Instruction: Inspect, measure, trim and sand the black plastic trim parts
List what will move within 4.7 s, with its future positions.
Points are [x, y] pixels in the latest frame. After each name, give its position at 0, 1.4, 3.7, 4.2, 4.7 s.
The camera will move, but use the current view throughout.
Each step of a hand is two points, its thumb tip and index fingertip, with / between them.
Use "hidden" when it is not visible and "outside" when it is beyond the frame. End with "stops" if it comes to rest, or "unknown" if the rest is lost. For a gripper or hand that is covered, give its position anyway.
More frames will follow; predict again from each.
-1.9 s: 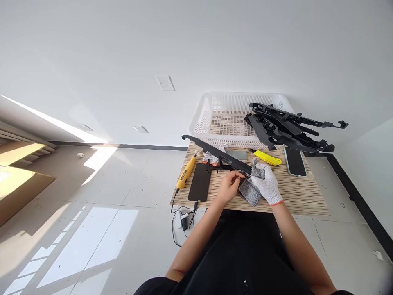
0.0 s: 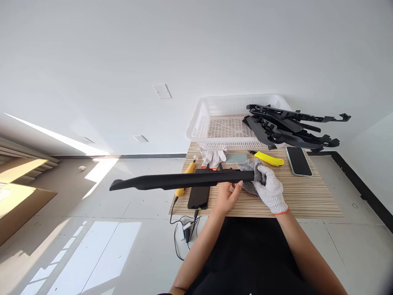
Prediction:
long black plastic trim part: [193, 179] [201, 208] [199, 206] [208, 201] [204, 204]
gray cloth: [251, 176] [252, 168] [259, 164] [268, 177] [266, 175]
right hand: [255, 179]/[257, 168] [260, 179]/[258, 169] [253, 180]/[252, 166] [272, 175]/[266, 170] [271, 170]/[266, 169]

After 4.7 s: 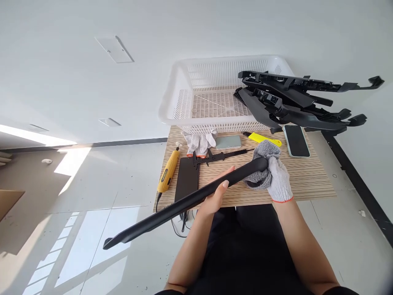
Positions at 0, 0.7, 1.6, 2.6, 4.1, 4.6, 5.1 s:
long black plastic trim part: [193, 199] [195, 207] [196, 201] [204, 196] [192, 177] [197, 172] [197, 172]
gray cloth: [263, 161] hidden [262, 178] [263, 177] [260, 183] [264, 181] [268, 181]
left hand: [225, 181]/[232, 169] [230, 183]/[235, 168] [218, 181]/[225, 171] [216, 184]/[222, 178] unknown

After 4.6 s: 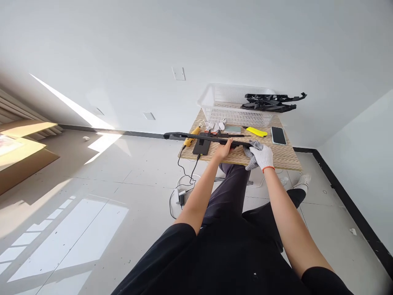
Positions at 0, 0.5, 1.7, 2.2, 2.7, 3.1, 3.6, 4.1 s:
long black plastic trim part: [210, 138] [210, 138] [213, 134] [219, 135] [226, 143] [211, 138] [210, 148] [204, 145]
left hand: [232, 138]/[234, 141] [232, 138]/[234, 145] [238, 140]/[237, 148] [246, 144]/[247, 140] [245, 147]/[248, 141] [234, 145]/[235, 136] [232, 154]/[237, 135] [228, 150]/[232, 131]

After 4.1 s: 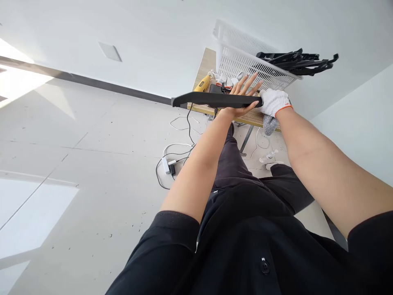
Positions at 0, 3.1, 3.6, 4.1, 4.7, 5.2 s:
long black plastic trim part: [218, 100] [294, 69] [271, 54] [256, 42] [265, 42] [297, 59]
gray cloth: [269, 123] hidden [249, 120] [249, 119] [250, 116] hidden
left hand: [260, 103]/[262, 84] [276, 86]/[271, 88] [270, 70]/[264, 76] [267, 53]/[261, 64] [276, 55]/[266, 67] [283, 77]/[275, 82]

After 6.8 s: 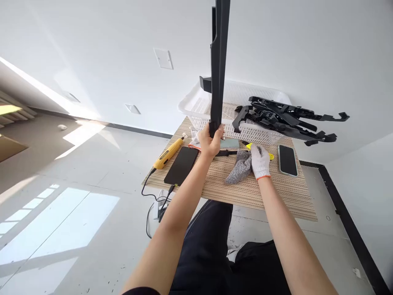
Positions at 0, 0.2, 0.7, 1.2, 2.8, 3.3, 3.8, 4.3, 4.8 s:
long black plastic trim part: [219, 61] [192, 74] [117, 108] [142, 92] [142, 138] [115, 165] [102, 139] [183, 137] [110, 150]
gray cloth: [240, 167] [240, 167] [240, 167] [231, 182] hidden [219, 202] [191, 235] [215, 252] [285, 162]
left hand: [222, 126]/[222, 131] [213, 124]/[217, 130] [183, 124]/[192, 128] [190, 131]/[198, 136] [211, 159]/[203, 156] [189, 179]/[193, 184] [171, 184]/[175, 180] [211, 202]/[216, 208] [156, 185]/[167, 184]
right hand: [252, 145]/[252, 154] [254, 146]/[253, 153] [249, 145]/[252, 155] [223, 160]/[228, 159] unknown

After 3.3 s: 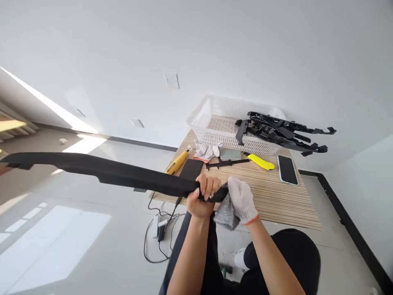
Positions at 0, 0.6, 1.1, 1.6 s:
long black plastic trim part: [138, 177] [135, 154] [195, 150] [137, 164]
gray cloth: [227, 211] [204, 244] [226, 264] [287, 170]
left hand: [201, 188]/[203, 194] [188, 193]/[191, 189] [222, 210]/[226, 217] [173, 194]/[181, 194]
right hand: [229, 179]/[230, 193] [195, 237]/[196, 212] [212, 234]/[218, 239] [241, 194]/[248, 175]

